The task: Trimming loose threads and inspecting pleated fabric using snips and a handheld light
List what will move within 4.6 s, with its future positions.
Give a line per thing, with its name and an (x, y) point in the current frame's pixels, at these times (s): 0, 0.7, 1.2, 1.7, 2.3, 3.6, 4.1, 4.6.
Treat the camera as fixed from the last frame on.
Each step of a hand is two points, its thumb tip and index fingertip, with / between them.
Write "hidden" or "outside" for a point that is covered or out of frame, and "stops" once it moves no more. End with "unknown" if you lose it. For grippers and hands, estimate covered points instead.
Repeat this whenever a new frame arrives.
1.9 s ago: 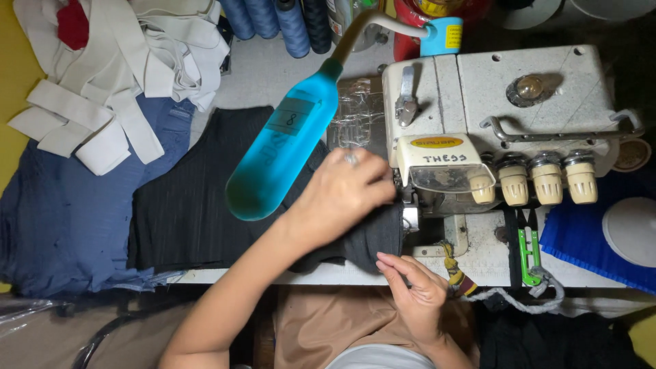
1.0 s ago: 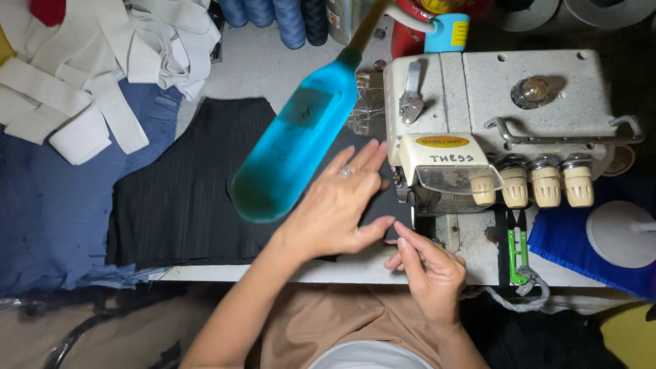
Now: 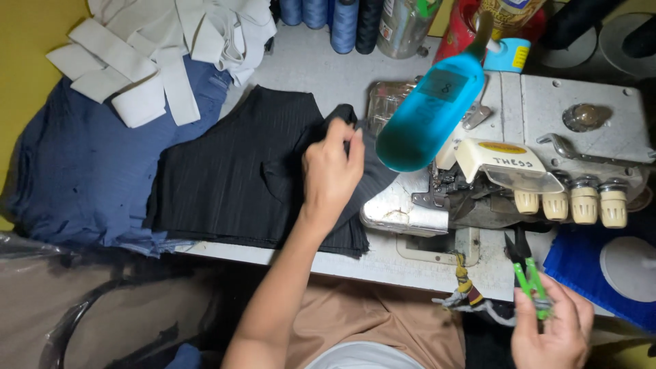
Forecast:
green thread snips: (526, 273) (431, 211) (555, 275) (533, 258) (546, 269) stops
black pleated fabric piece: (318, 169) (329, 173) (236, 136) (251, 167) (277, 243) (417, 248) (401, 237) (391, 233)
left hand: (359, 135)/(351, 142) (357, 173)/(348, 181) (110, 101)/(125, 69) (330, 218)/(333, 185) (372, 331)/(397, 314) (431, 226)/(433, 185) (430, 169)/(426, 125) (410, 107)/(411, 88)
right hand: (519, 293)/(539, 274) (432, 223)/(444, 215) (545, 282)/(567, 276) (518, 272)/(532, 263) (385, 355)/(358, 284) (430, 310)/(428, 319) (427, 301)/(422, 312) (431, 285)/(417, 278)

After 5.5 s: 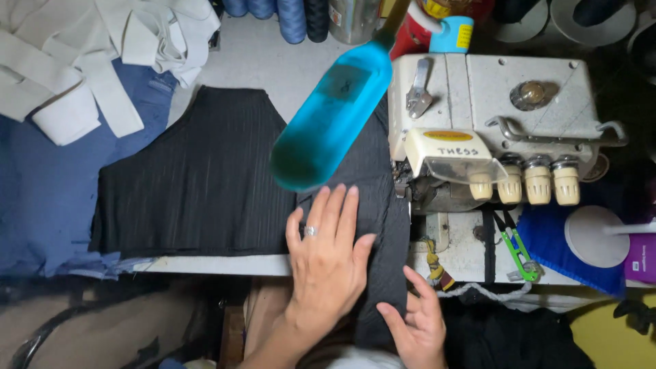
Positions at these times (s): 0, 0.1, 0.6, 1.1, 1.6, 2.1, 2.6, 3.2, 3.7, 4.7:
black pleated fabric piece: (374, 210) (373, 213) (365, 221) (354, 202) (350, 184) (323, 171) (293, 182) (361, 210) (329, 189) (361, 218)
left hand: (373, 234)/(358, 190) (370, 228)/(362, 187) (376, 186)/(361, 147) (360, 100)/(349, 63) (350, 64)/(347, 60) (282, 87)/(273, 83) (393, 243)/(389, 195) (383, 198)/(384, 184) (259, 95)/(231, 94) (386, 210)/(367, 192)
right hand: (382, 308)/(409, 272) (380, 318)/(408, 286) (378, 288)/(380, 276) (389, 238)/(392, 221) (385, 233)/(390, 212) (357, 236)/(369, 217) (399, 257)/(401, 250) (396, 242)/(391, 242) (388, 242)/(398, 248) (397, 242)/(396, 235)

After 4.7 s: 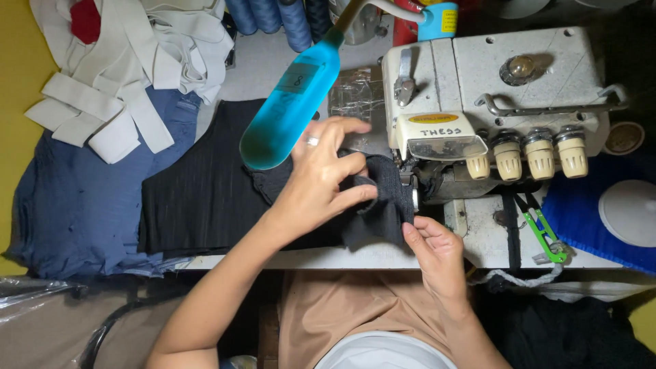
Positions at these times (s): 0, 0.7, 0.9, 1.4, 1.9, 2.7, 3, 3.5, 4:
green thread snips: (540, 228) (540, 228) (540, 228) (540, 228) (540, 228) (540, 228) (540, 228) (542, 231) (398, 189)
black pleated fabric piece: (364, 205) (372, 205) (372, 206) (363, 205) (327, 191) (322, 183) (299, 157) (291, 164) (306, 171)
left hand: (380, 193)/(360, 178) (392, 171)/(381, 166) (392, 168)/(382, 163) (382, 170)/(369, 167) (388, 193)/(388, 191) (388, 194)/(380, 168) (383, 166)/(376, 129) (347, 142)/(325, 119) (322, 179)/(310, 145)
right hand: (406, 228)/(405, 222) (434, 226)/(413, 223) (418, 231)/(410, 223) (389, 234)/(391, 235) (394, 240)/(396, 234) (407, 205)/(406, 223) (440, 212)/(435, 231) (530, 246)/(551, 227) (397, 213)/(394, 190)

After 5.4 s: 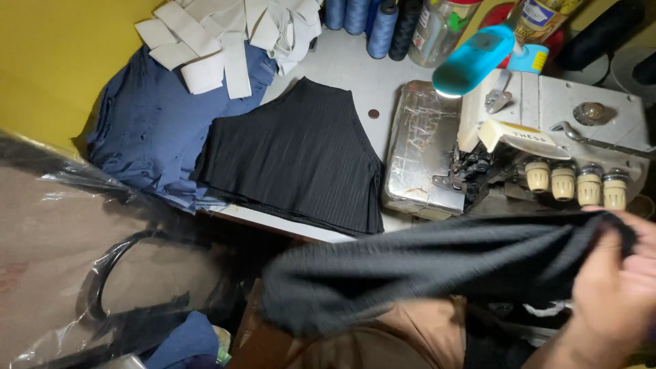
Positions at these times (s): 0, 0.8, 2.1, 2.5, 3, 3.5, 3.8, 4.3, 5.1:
black pleated fabric piece: (441, 266) (309, 107) (319, 119) stops
black pleated fabric piece: hidden hidden hidden outside outside (412, 295) (349, 232) (415, 222) (396, 233)
left hand: (276, 280)/(286, 272) (124, 71)/(128, 11) (293, 195)/(309, 174) outside (496, 365)/(489, 355) (380, 303)/(383, 290) (292, 180)/(312, 178) (444, 181)/(460, 164) (455, 194)/(464, 165)
right hand: (611, 231)/(592, 214) (489, 191)/(475, 170) (508, 295)/(495, 287) outside (517, 359)/(508, 345) (440, 275)/(439, 267) (410, 290)/(410, 277) (416, 312)/(408, 302) (410, 328)/(409, 310)

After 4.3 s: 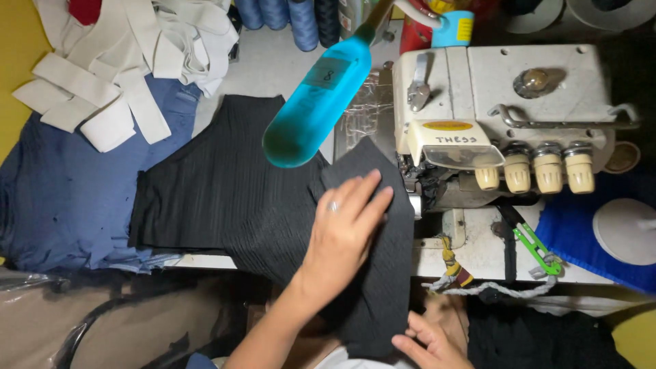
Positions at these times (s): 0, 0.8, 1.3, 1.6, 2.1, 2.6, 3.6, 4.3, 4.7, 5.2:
black pleated fabric piece: (364, 251) (354, 258) (361, 233) (364, 211) (366, 194) (363, 194) (364, 196) (368, 209) (358, 188) (351, 174)
left hand: (373, 212)/(385, 190) (391, 221)/(394, 186) (391, 183)/(387, 133) (387, 143)/(383, 97) (384, 61)/(365, 51) (346, 255)/(346, 259) (383, 253)/(378, 220) (387, 178)/(380, 131) (328, 89)/(346, 75) (362, 70)/(358, 68)
right hand: (392, 338)/(383, 327) (398, 342)/(396, 321) (403, 316)/(404, 299) (406, 288)/(392, 280) (409, 253)/(395, 238) (405, 289)/(396, 293) (414, 284)/(428, 247) (399, 276)/(402, 258) (393, 241)/(394, 221) (396, 220)/(393, 201)

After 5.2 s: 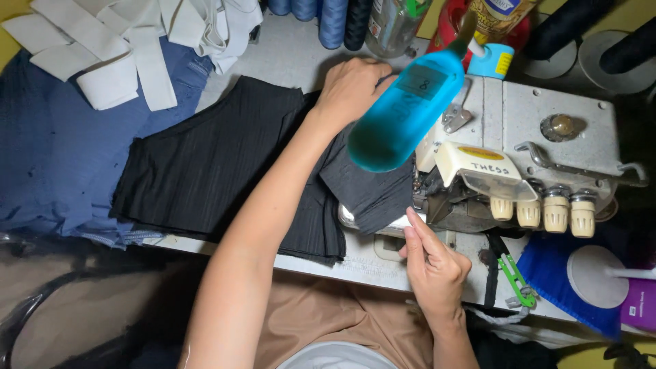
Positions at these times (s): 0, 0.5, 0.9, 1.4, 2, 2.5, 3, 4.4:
black pleated fabric piece: (369, 179) (357, 162) (330, 154) (350, 179) (369, 208) (317, 177) (356, 230) (374, 223)
left hand: (397, 79)/(390, 76) (325, 76)/(315, 79) (395, 216)/(409, 182) (418, 247)/(431, 215) (406, 189)/(395, 170) (152, 58)/(146, 49) (377, 195)/(411, 186) (425, 192)/(416, 185)
right hand: (410, 232)/(411, 213) (374, 235)/(386, 215) (402, 254)/(400, 247) (421, 272)/(422, 248) (402, 250)/(396, 246) (402, 250)/(398, 246) (404, 253)/(401, 244) (405, 249)/(399, 250)

